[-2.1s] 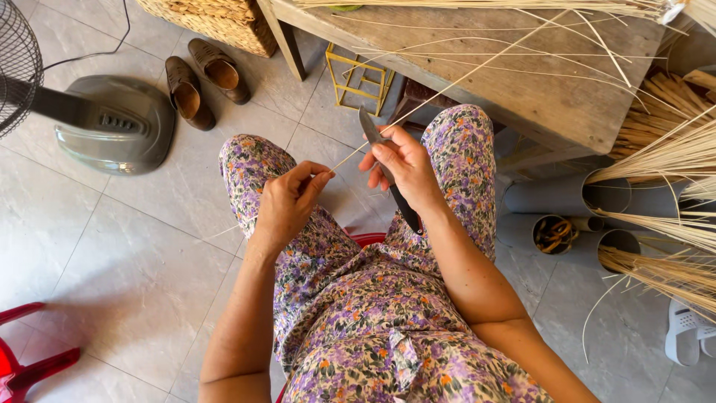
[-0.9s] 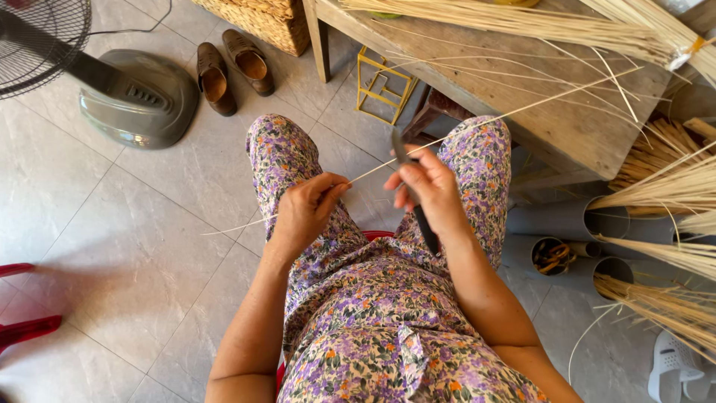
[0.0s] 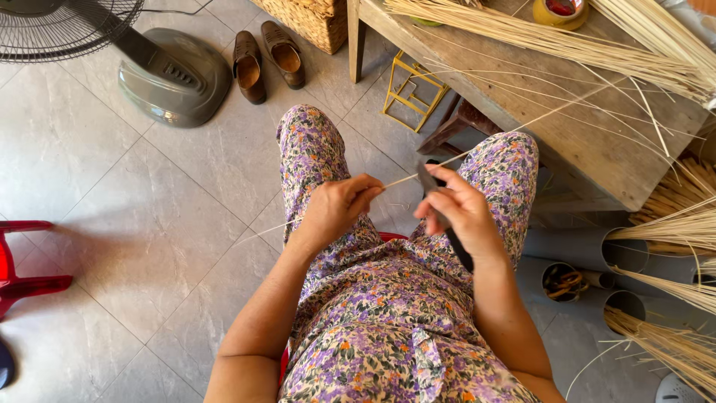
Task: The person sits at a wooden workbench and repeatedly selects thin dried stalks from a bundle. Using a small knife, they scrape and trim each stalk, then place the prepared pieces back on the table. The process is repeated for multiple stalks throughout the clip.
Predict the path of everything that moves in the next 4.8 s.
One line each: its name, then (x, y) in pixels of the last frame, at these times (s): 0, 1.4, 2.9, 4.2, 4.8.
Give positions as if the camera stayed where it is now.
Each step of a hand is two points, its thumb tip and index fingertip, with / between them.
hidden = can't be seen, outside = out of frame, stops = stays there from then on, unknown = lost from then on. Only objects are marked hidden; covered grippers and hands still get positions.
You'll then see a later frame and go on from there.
small black-handled knife: (444, 217) (472, 203) (550, 205) (581, 214) (483, 200)
thin pale dried stalk: (431, 169) (434, 177) (417, 177) (342, 174) (444, 175)
left hand: (376, 191)/(377, 187) (363, 197)/(366, 196) (337, 188)/(339, 187) (317, 185)/(321, 186) (351, 197)/(355, 198)
right hand: (440, 193)/(433, 171) (471, 173)/(463, 163) (566, 174)/(563, 165) (603, 182)/(604, 172) (485, 170)/(482, 160)

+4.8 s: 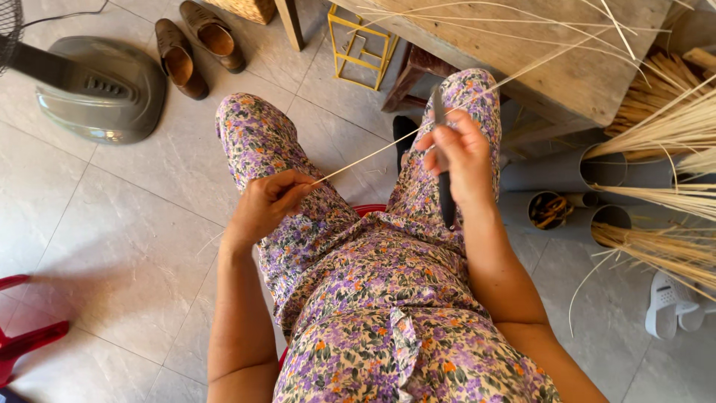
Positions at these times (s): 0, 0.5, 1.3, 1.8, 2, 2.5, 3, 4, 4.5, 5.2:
small black-handled knife: (443, 159) (498, 139) (385, 210) (440, 157) (443, 157) (402, 185) (493, 144) (502, 159) (390, 190) (434, 192)
thin pale dried stalk: (397, 141) (376, 148) (251, 116) (357, 158) (384, 148) (397, 146) (364, 144) (374, 151) (390, 139) (360, 140)
left hand: (306, 186)/(312, 185) (270, 186)/(275, 183) (301, 124)/(299, 121) (370, 206)/(388, 197) (350, 202)/(350, 180) (358, 179)/(366, 177) (286, 182)/(297, 179) (312, 179)/(321, 181) (342, 179)/(348, 176) (327, 172)/(335, 168)
right hand: (439, 127)/(434, 117) (506, 111)/(506, 95) (374, 190)/(356, 161) (441, 131)/(438, 103) (446, 130)/(444, 101) (390, 163)/(385, 139) (498, 112)/(497, 100) (506, 123)/(505, 107) (376, 171)/(367, 151) (420, 158)/(414, 127)

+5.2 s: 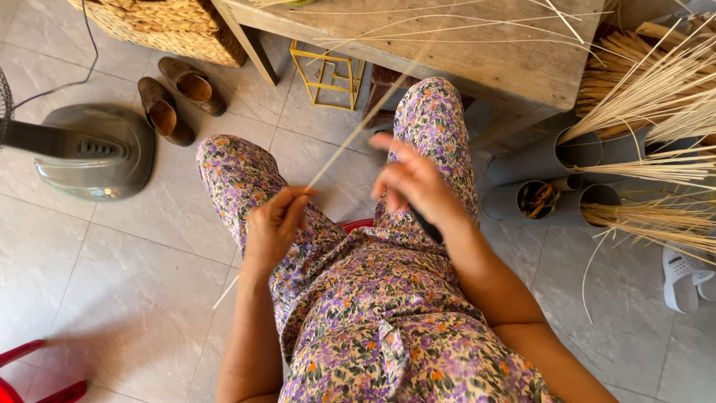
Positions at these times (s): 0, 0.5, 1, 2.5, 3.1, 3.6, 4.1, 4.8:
small black-handled knife: (409, 201) (432, 161) (384, 197) (428, 167) (418, 176) (401, 195) (374, 205) (417, 189)
thin pale dried stalk: (330, 163) (325, 186) (339, 184) (367, 169) (370, 172) (347, 163) (368, 162) (360, 150)
left hand: (303, 198)/(311, 193) (312, 203)/(321, 198) (326, 204)/(335, 199) (325, 204)/(332, 208) (325, 211)/(333, 215) (334, 192)/(334, 180) (342, 196)/(339, 194) (321, 197)/(319, 195)
right hand: (390, 171)/(381, 143) (422, 135)/(419, 115) (364, 186)/(352, 164) (419, 140)/(411, 129) (406, 156)/(395, 147) (391, 182)/(376, 157) (358, 192)/(347, 177) (401, 166)/(394, 131)

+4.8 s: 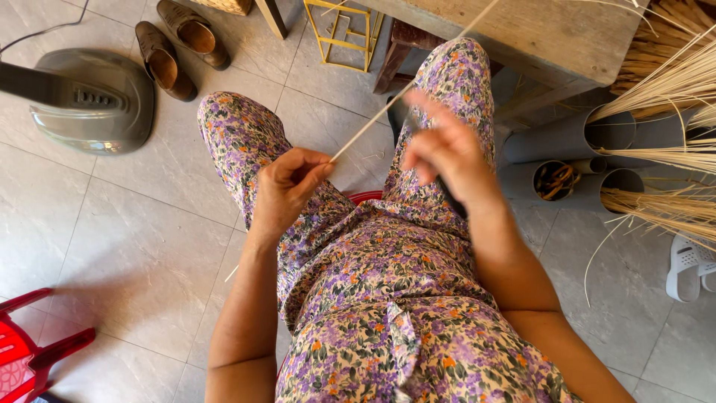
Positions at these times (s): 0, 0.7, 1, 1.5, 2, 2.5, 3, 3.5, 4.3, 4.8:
small black-handled knife: (434, 166) (406, 161) (413, 157) (410, 164) (472, 134) (386, 179) (457, 139) (415, 163) (446, 149) (494, 130)
thin pale dried stalk: (375, 119) (397, 123) (397, 125) (398, 128) (408, 129) (408, 125) (403, 132) (407, 127) (398, 139) (404, 138)
left hand: (330, 169)/(328, 166) (341, 172)/(338, 169) (342, 173)/(338, 170) (338, 175)/(333, 174) (320, 183)/(316, 180) (348, 170)/(344, 168) (328, 181)/(325, 179) (328, 180)/(325, 178) (316, 190)/(315, 187) (298, 196)/(296, 192)
right hand: (419, 138)/(413, 99) (390, 140)/(381, 129) (399, 134)/(391, 127) (400, 141)/(390, 130) (470, 103)/(462, 90) (372, 165)/(362, 148) (454, 114)/(445, 108) (406, 144)/(396, 128) (438, 125)/(427, 119) (502, 98)/(493, 88)

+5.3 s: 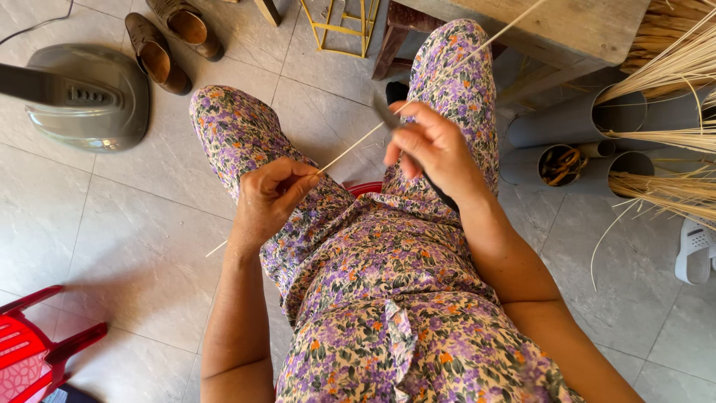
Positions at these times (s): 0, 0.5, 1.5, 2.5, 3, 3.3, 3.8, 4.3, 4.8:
small black-handled knife: (416, 154) (490, 99) (400, 103) (400, 105) (397, 111) (394, 118) (407, 121) (409, 123) (404, 134)
thin pale dried stalk: (380, 125) (315, 84) outside outside outside outside outside hidden hidden
wider pale dried stalk: hidden hidden hidden outside outside outside outside (429, 56) (343, 106)
left hand: (314, 178)/(311, 175) (268, 127)/(270, 118) outside outside unknown
right hand: (401, 133)/(389, 111) (506, 53)/(499, 42) (396, 71)/(385, 69) (392, 74)/(381, 73) (387, 76)/(376, 75) (383, 81)/(373, 80) (396, 80)/(386, 67) (393, 86)/(381, 55) (391, 100)/(381, 56)

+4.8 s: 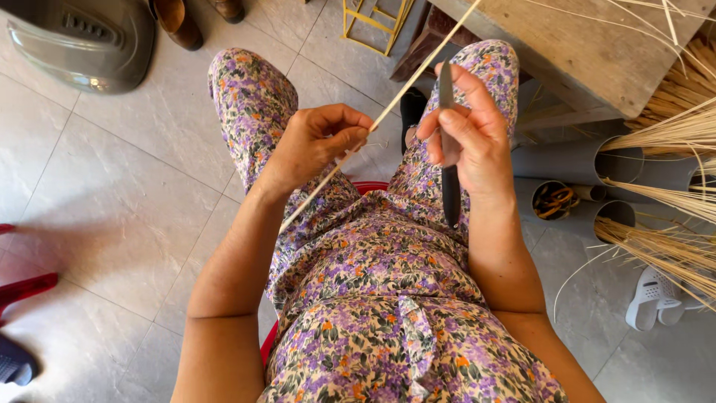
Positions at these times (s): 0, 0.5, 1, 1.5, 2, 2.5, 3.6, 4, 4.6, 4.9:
small black-handled knife: (449, 146) (431, 156) (434, 154) (421, 164) (441, 149) (439, 161) (437, 160) (444, 164) (446, 164) (456, 146)
wider pale dried stalk: (392, 105) (393, 108) (403, 89) (398, 84) (405, 88) (366, 24) outside outside outside outside
left hand: (363, 132)/(370, 129) (373, 127)/(373, 129) (367, 110)/(369, 113) (378, 99)/(375, 96) (374, 113)/(372, 109) outside outside outside outside outside
right hand: (446, 111)/(444, 66) (420, 126)/(412, 86) (424, 125)/(416, 82) (401, 138)/(395, 90) (427, 111)/(429, 70) (431, 125)/(416, 84) (431, 117)/(400, 73) (439, 116)/(404, 73) (439, 99)/(418, 52) (456, 86)/(446, 45)

